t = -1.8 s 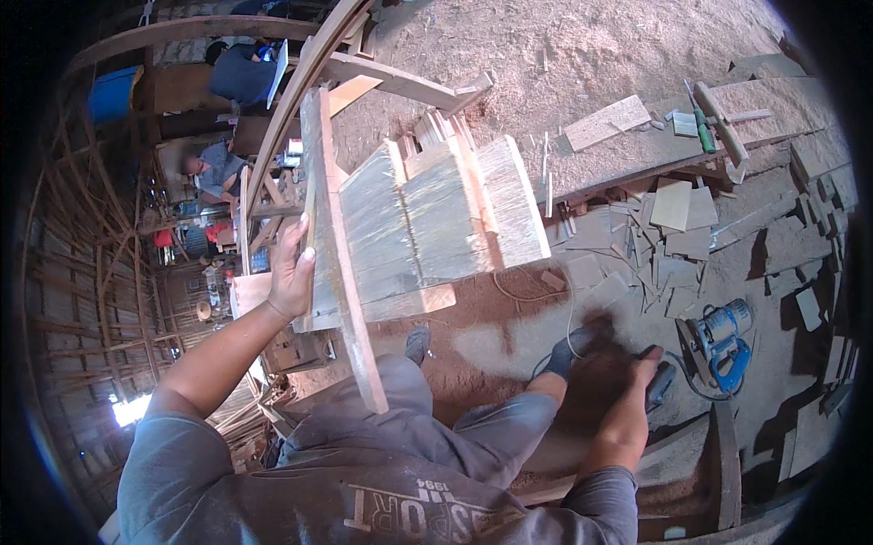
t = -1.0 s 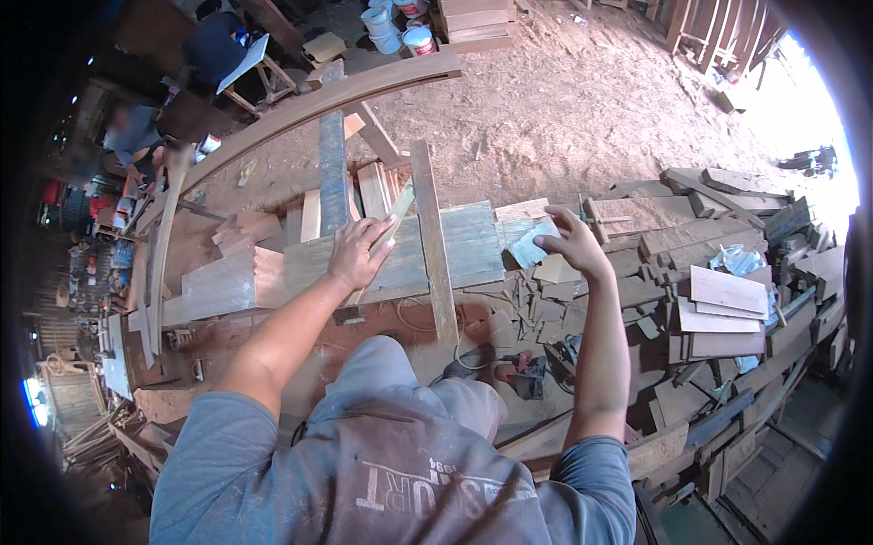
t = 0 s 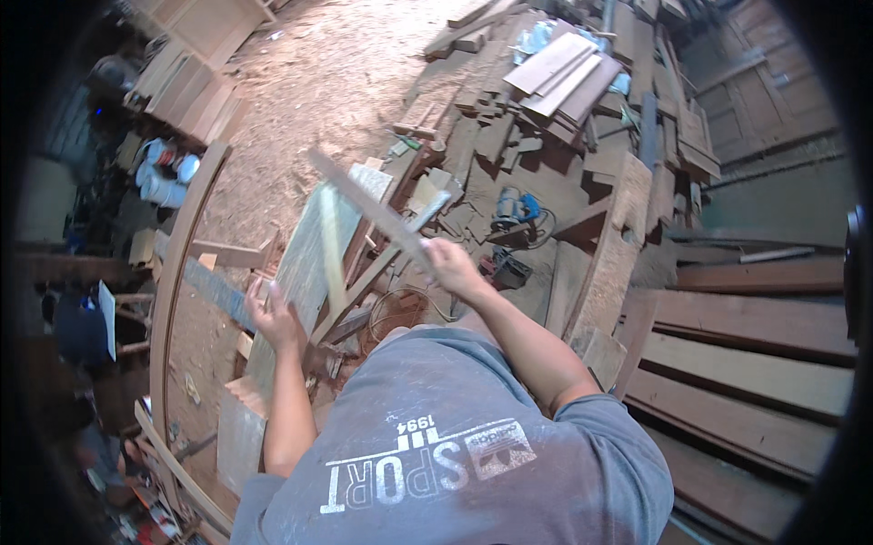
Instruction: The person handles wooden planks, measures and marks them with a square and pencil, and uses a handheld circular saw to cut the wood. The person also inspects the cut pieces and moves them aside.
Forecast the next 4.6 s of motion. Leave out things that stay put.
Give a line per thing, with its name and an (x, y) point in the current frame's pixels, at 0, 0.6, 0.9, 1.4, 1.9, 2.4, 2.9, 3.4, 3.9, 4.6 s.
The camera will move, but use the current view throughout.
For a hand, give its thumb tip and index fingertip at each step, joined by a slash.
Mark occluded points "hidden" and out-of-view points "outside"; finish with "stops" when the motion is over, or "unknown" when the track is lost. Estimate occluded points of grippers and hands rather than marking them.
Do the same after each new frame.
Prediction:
wooden try square with diagonal brace: (378, 218) (609, 238) (599, 222) (584, 232) (584, 232) (584, 232) hidden hidden hidden hidden
stack of short wide grey planks: (303, 272) (303, 272) (303, 272) (303, 272) (312, 284) (358, 311) (320, 273) (264, 498) outside (300, 422)
left hand: (275, 283)/(268, 280) outside/(484, 541) (463, 502)/(517, 458) (430, 257)/(427, 235) (305, 260)/(281, 274) (383, 332)/(386, 340) (328, 324)/(320, 303) (303, 521)/(275, 511) outside (383, 444)/(387, 447)
right hand: (425, 241)/(420, 251) (632, 252)/(624, 268) (626, 255)/(651, 259) (374, 197)/(375, 191) (362, 206)/(379, 198) (446, 255)/(437, 251) (493, 253)/(473, 233) (334, 465)/(278, 447) (344, 510)/(334, 501) (307, 426)/(313, 419)

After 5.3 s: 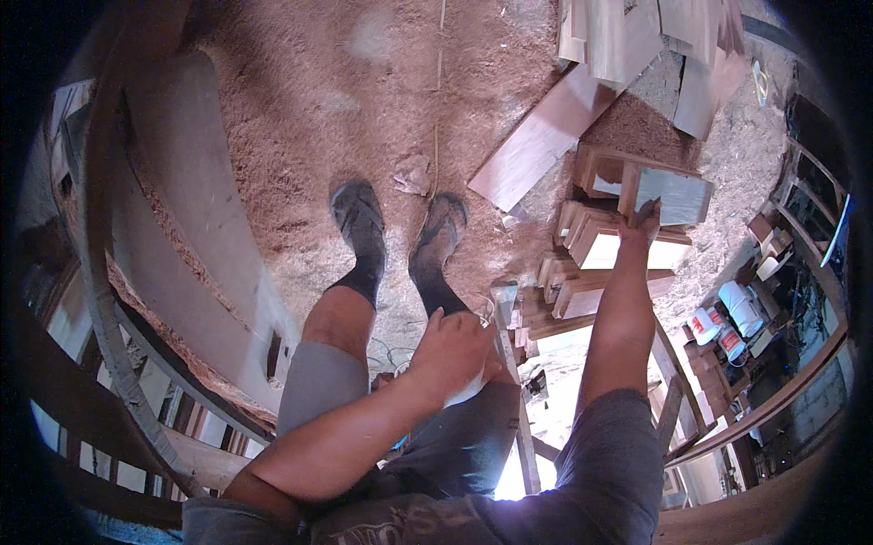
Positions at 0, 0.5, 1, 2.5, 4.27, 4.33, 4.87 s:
left hand: (490, 368)/(486, 330) (484, 324)/(470, 291) (385, 385)/(378, 352) unknown
right hand: (656, 200)/(648, 192) (576, 177)/(588, 177) (455, 280)/(442, 265) unknown

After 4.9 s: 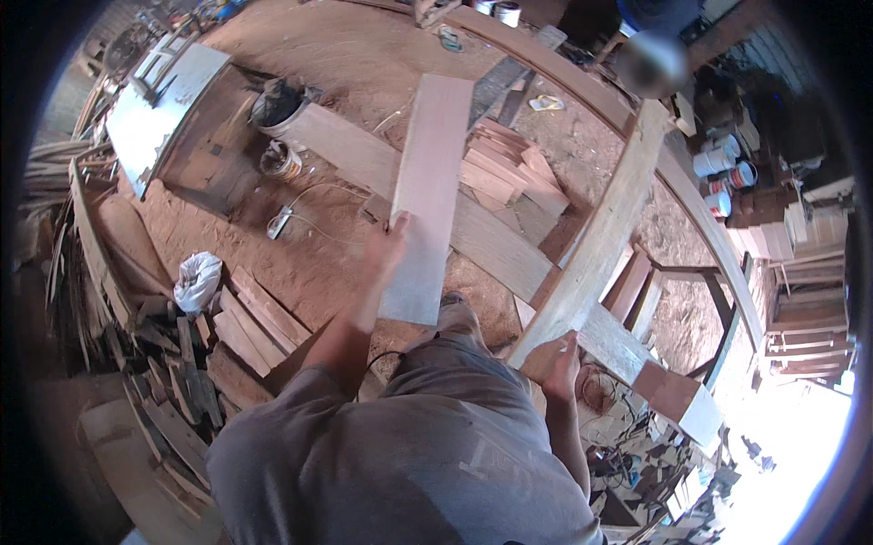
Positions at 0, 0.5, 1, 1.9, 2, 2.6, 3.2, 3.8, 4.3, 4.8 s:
short pinkish plank: (427, 198) (423, 198) (423, 196) (404, 297) (426, 301) (511, 314) hidden hidden hidden hidden
long pale plank with dark crack: (608, 236) (602, 231) (612, 239) (614, 243) (618, 241) (620, 241) (616, 247) (612, 275) (662, 324) (712, 398)
long pale plank: (611, 238) (599, 231) (605, 236) (606, 237) (609, 235) (612, 236) (611, 247) (620, 276) (668, 324) (718, 399)
left hand: (406, 215)/(397, 227) (408, 216)/(400, 231) (407, 215)/(397, 222) (399, 313)/(400, 314) (427, 313)/(425, 314) (503, 273)/(498, 274) (498, 362)/(484, 364) (648, 241)/(650, 264) (729, 340)/(715, 318) (774, 407)/(770, 397)
right hand: (576, 335)/(559, 333) (576, 333)/(551, 337) (584, 333)/(555, 331) (580, 340)/(569, 339) (583, 337)/(573, 337) (588, 346)/(571, 348) (587, 357)/(566, 363) (601, 456)/(604, 468) (628, 493)/(638, 498) (660, 521)/(659, 527)

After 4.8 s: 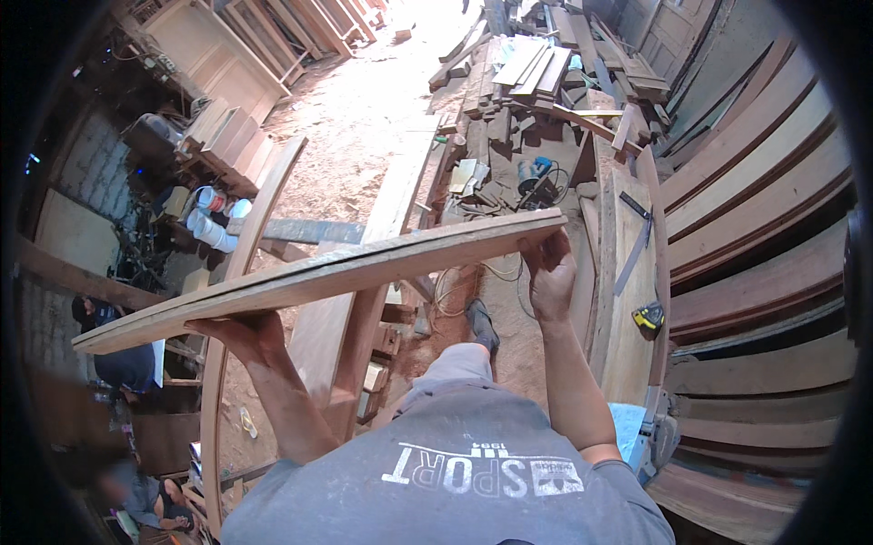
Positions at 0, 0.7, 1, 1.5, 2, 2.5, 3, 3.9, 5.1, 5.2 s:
long pale plank with dark crack: (316, 282) (375, 144) (395, 126) (313, 121) (345, 93) (377, 91) (390, 45) (365, 45) (336, 157) (344, 162)
long pale plank: (314, 266) (374, 138) (393, 121) (314, 117) (351, 79) (353, 88) (355, 96) (348, 140) (339, 159) (347, 165)
left hand: (187, 327)/(212, 276) (255, 179)/(288, 161) (282, 144)/(323, 128) (353, 129)/(371, 125) (391, 102)/(393, 113) (393, 115)/(412, 115) (384, 121)/(391, 131) (375, 138)/(378, 146) (379, 153)/(386, 147) (374, 159)/(381, 152)
right hand: (521, 244)/(544, 213) (525, 145)/(536, 132) (519, 135)/(525, 127) (503, 112)/(503, 92) (441, 109)/(437, 82) (451, 116)/(455, 98) (471, 79)/(470, 80) (461, 44)/(455, 48) (354, 137)/(354, 157) (360, 132)/(360, 152)

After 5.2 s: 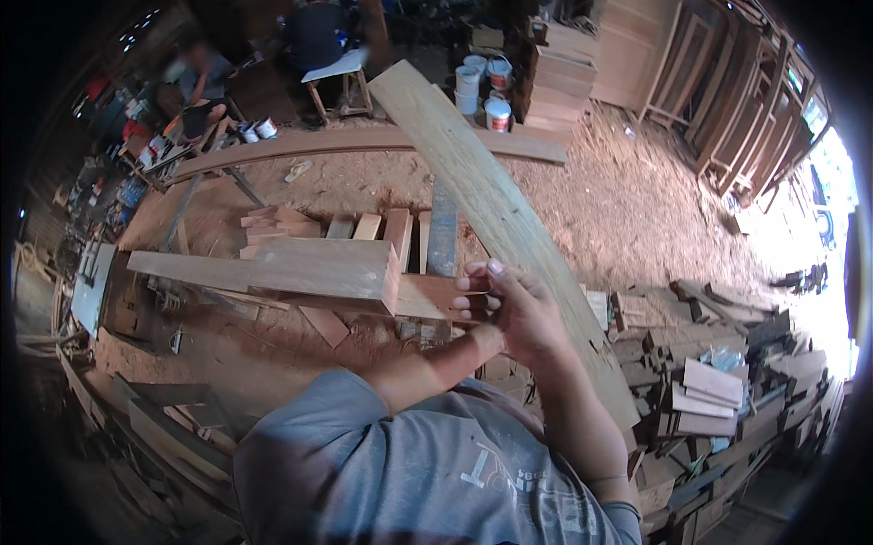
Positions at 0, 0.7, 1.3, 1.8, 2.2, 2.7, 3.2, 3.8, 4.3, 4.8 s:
long pale plank with dark crack: (507, 232) (518, 256) (527, 278) (501, 244) (487, 229) (495, 231) (521, 270) (525, 272) (505, 251) (498, 245)
long pale plank: (505, 236) (533, 234) (522, 235) (515, 236) (493, 221) (499, 227) (529, 265) (533, 267) (512, 246) (506, 237)
left hand: (513, 270)/(537, 271) (451, 192)/(476, 189) (442, 178)/(462, 178) (462, 191)/(485, 202) (474, 181)/(467, 204) (536, 272)/(537, 245) (513, 270)/(519, 255) (515, 272)/(517, 253) (495, 249)/(501, 231) (496, 234)/(498, 217)
right hand: (497, 264)/(475, 271) (628, 383)/(642, 370) (630, 400)/(632, 391) (575, 391)/(586, 378) (571, 347)/(582, 341) (578, 343)/(594, 341) (575, 373)/(608, 376) (581, 369)/(608, 369) (591, 375)/(609, 367) (599, 373)/(606, 370)

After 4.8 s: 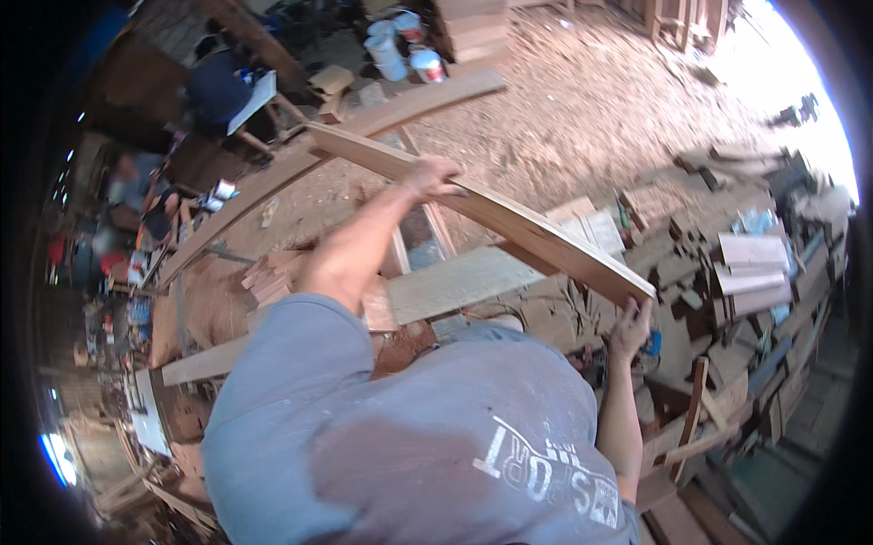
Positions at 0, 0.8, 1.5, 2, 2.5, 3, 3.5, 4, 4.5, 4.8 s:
long pale plank with dark crack: (477, 207) (516, 248) (526, 254) (533, 256) (516, 250) (498, 246) stops
left hand: (470, 196)/(466, 177) (535, 232)/(509, 222) (553, 292)/(582, 255) (552, 292)/(582, 261) (549, 294)/(581, 258) (422, 255)/(472, 212) (425, 249)/(474, 214) stops
right hand: (635, 300)/(643, 293) (673, 300)/(665, 304) (675, 300)/(669, 302) (669, 332)/(690, 305) (670, 313)/(670, 277) (668, 334)/(671, 277) stops

